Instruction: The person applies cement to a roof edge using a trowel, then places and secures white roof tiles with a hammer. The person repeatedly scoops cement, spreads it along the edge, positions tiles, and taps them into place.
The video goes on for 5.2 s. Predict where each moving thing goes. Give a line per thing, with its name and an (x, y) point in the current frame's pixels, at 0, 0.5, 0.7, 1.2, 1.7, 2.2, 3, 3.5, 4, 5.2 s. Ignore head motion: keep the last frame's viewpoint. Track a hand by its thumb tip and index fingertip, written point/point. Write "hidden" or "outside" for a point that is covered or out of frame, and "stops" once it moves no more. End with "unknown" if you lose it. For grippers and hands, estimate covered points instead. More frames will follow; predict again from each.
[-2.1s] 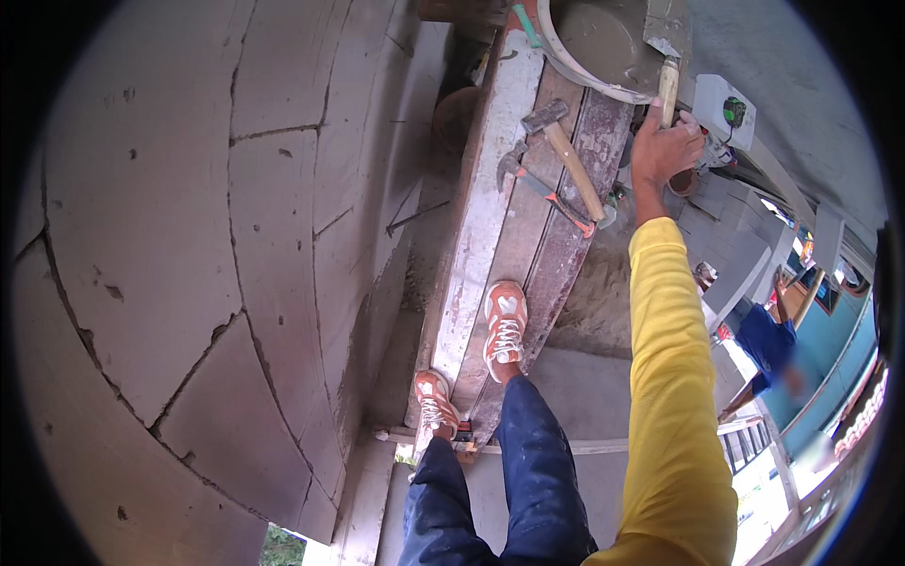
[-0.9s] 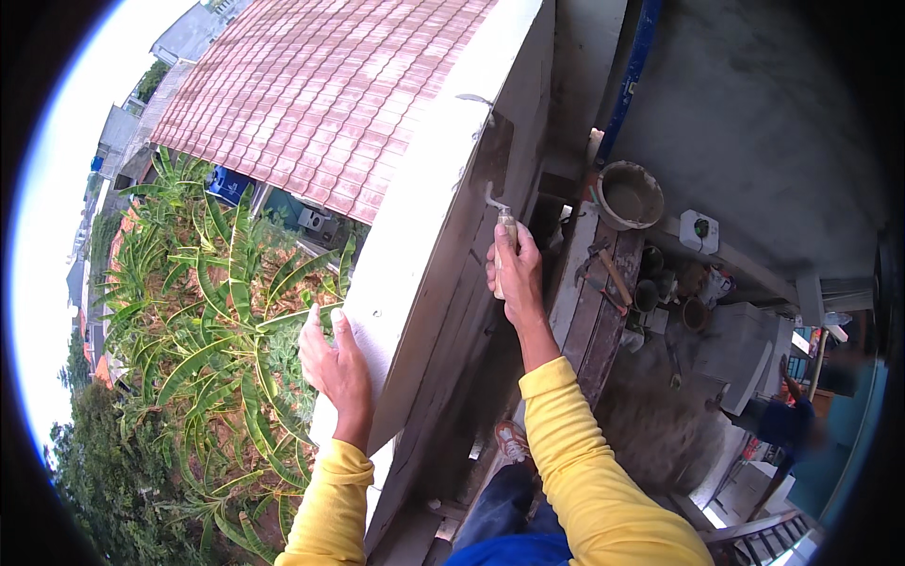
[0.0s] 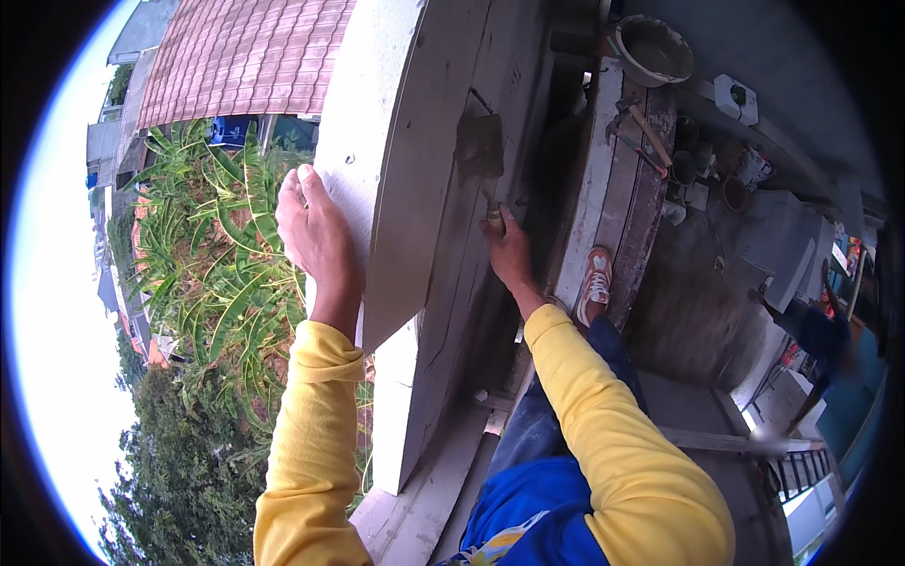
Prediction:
metal trowel with wooden handle: (482, 167) (440, 342) (457, 352) outside outside outside outside outside outside outside
left hand: (303, 172)/(292, 176) (301, 167)/(296, 174) (305, 171)/(293, 178) (326, 164)/(305, 171) (329, 187)/(303, 191) (318, 188)/(298, 193) (310, 195)/(293, 197) (404, 254)/(374, 261) (422, 249)/(385, 260) (413, 250)/(384, 264)
right hand: (481, 221)/(498, 204) (444, 383)/(458, 362) (468, 389)/(483, 368) (613, 13)/outside outside outside unknown

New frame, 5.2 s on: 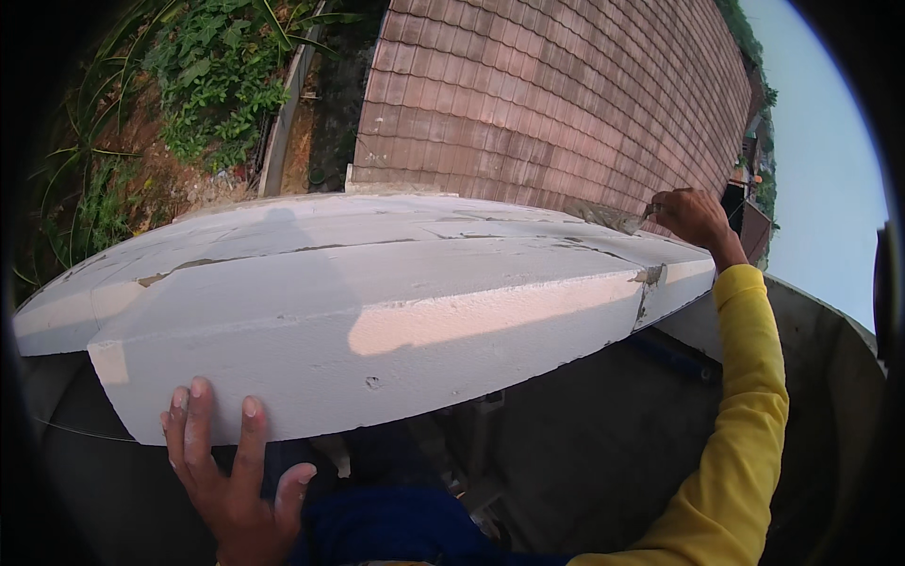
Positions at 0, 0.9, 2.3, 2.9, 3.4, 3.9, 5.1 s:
metal trowel with wooden handle: (619, 221) (533, 205) (269, 212) (536, 225) (474, 419) (390, 464) (342, 436)
mortar bucket with green handle grip: (503, 338) (503, 338) (503, 338) (503, 338) (503, 338) (508, 341) (366, 380)
left hand: (303, 472)/(241, 404) (303, 481)/(239, 421) (331, 473)/(285, 413) (288, 465)/(240, 399) (361, 394)/(363, 370) (494, 311)/(485, 304) (382, 397)/(378, 397)
right hand: (649, 214)/(650, 202) (565, 198)/(563, 192) (315, 198)/(318, 166) (608, 352)/(644, 292) (453, 444)/(455, 445) (370, 476)/(369, 479) (321, 455)/(326, 454)

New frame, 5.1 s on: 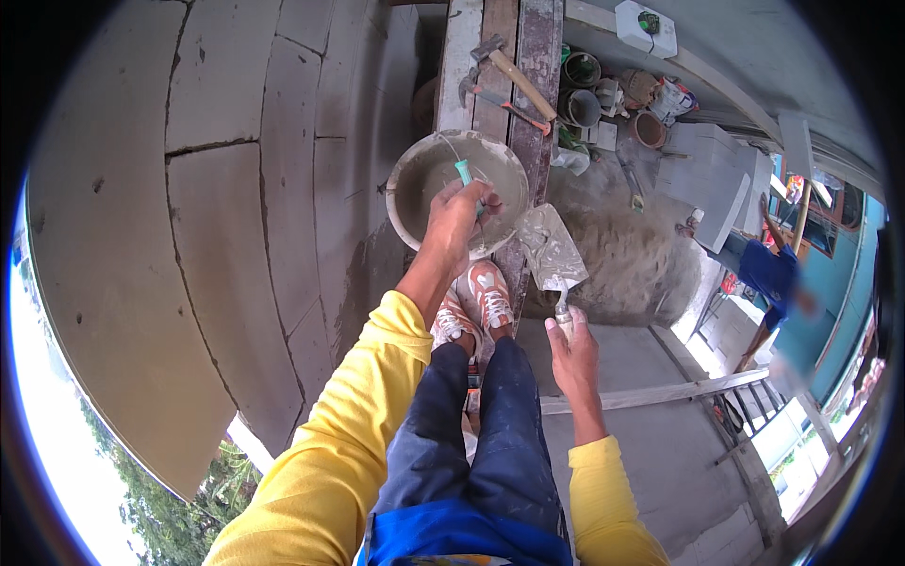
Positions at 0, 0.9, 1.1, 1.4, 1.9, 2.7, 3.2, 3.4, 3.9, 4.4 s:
metal trowel with wooden handle: (556, 266) (502, 206) (497, 199) (483, 208) (430, 312) (342, 400) (318, 445) (337, 432) (291, 431) (343, 420)
mortar bucket with green handle grip: (457, 194) (475, 211) stops
left hand: (484, 184)/(491, 187) (459, 458)/(432, 442) (462, 462)/(436, 449) (457, 464)/(436, 453) (451, 464)/(435, 453) (471, 479)/(460, 466) (475, 475)/(462, 463) (475, 474)/(463, 462) (475, 474)/(464, 462) (481, 476)/(470, 465)
right hand: (552, 319)/(568, 305) (515, 226)/(531, 221) (496, 215)/(514, 211) (496, 227)/(511, 234) (456, 358)/(460, 355) (353, 419)/(346, 407) (349, 471)/(349, 462) (364, 456)/(371, 447) (342, 464)/(335, 449) (368, 444)/(361, 430)

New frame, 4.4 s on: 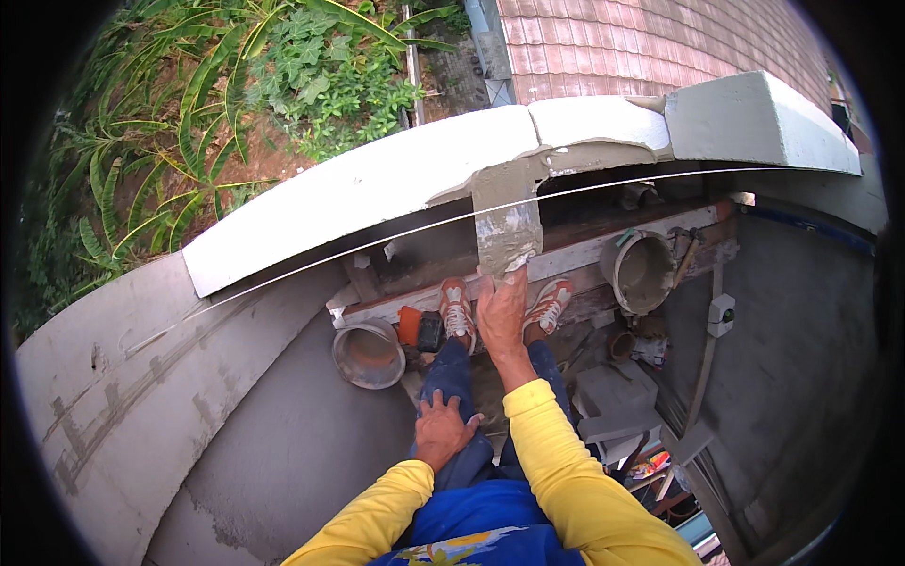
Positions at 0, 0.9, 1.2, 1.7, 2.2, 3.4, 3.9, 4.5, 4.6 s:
metal trowel with wooden handle: (508, 238) (381, 225) (567, 275) (623, 263) (649, 294) (347, 275) (395, 267) (371, 302) (439, 302)
left hand: (480, 418)/(455, 400) (482, 420)/(457, 400) (491, 414)/(461, 397) (496, 405)/(466, 391) (501, 399)/(468, 385) (505, 428)/(483, 408) (502, 419)/(477, 405) stops
right hand: (479, 282)/(500, 264) (396, 295)/(403, 281) (564, 311)/(574, 304) (621, 271)/(624, 278) (643, 322)/(637, 325) (348, 294)/(345, 281) (363, 297)/(369, 289) (406, 330)/(410, 309) (470, 329)/(478, 308)

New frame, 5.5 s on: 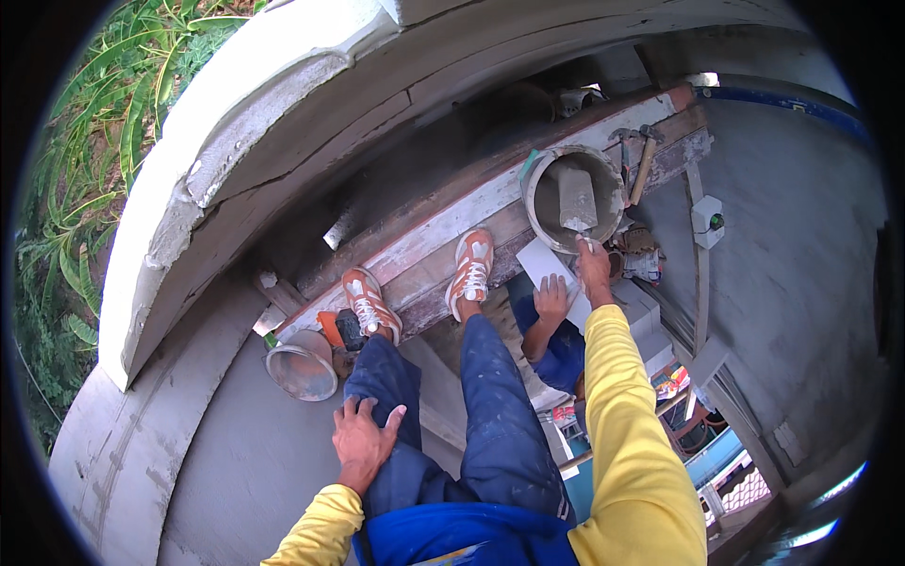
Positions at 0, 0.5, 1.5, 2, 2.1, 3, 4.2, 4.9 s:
metal trowel with wooden handle: (577, 211) (521, 226) (177, 161) (111, 311) (132, 340) (579, 198) (119, 299) (177, 174)
left hand: (403, 412)/(372, 403) (383, 408)/(359, 394) (373, 410)/(356, 396) (380, 412)/(360, 400) (385, 412)/(365, 399) (411, 414)/(379, 406) (388, 413)/(371, 400) (389, 414)/(372, 401)
right hand: (576, 235)/(579, 244) (536, 318)/(534, 302) (275, 244)/(223, 192) (184, 338)/(152, 304) (219, 368)/(183, 336) (574, 216)/(582, 220) (167, 301)/(126, 292) (264, 200)/(203, 180)

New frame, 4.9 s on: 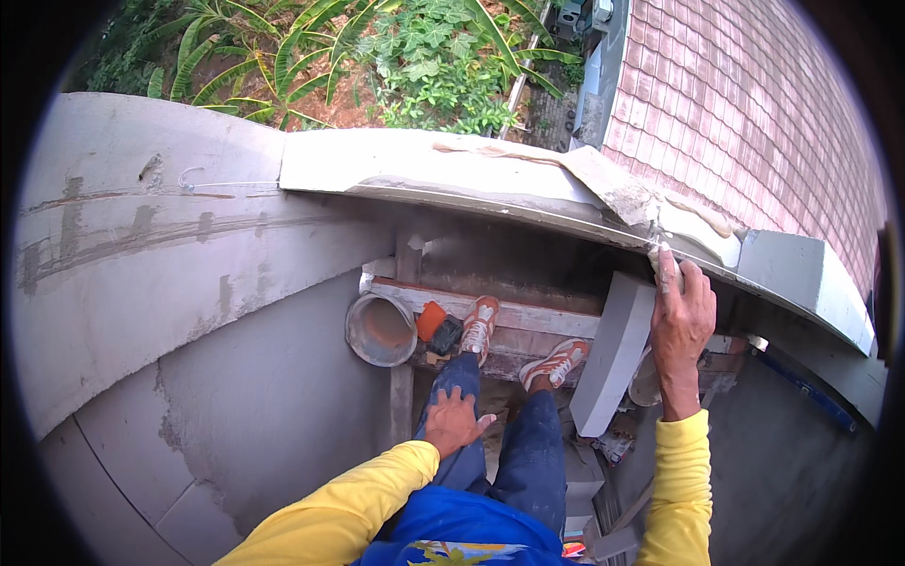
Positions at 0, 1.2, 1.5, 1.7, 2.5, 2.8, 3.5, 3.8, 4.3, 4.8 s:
metal trowel with wooden handle: (629, 201) (646, 390) (648, 362) (647, 368) (562, 252) (459, 181) (506, 168) (574, 164) (628, 340) (649, 391)
left hand: (492, 419)/(468, 402) (442, 376)/(425, 377) (473, 438)/(448, 399) (484, 436)/(460, 397) (485, 426)/(460, 404) (482, 427)/(459, 404) (476, 422)/(456, 400) (473, 422)/(451, 399) (471, 420)/(448, 393) (471, 415)/(449, 386)
right hand: (668, 282)/(668, 248) (633, 403)/(635, 412) (640, 369)/(639, 377) (643, 384)/(639, 392) (584, 344)/(603, 313) (528, 245)/(522, 206) (570, 245)/(561, 212) (628, 251)/(624, 212) (626, 394)/(646, 380) (635, 407)/(644, 412)

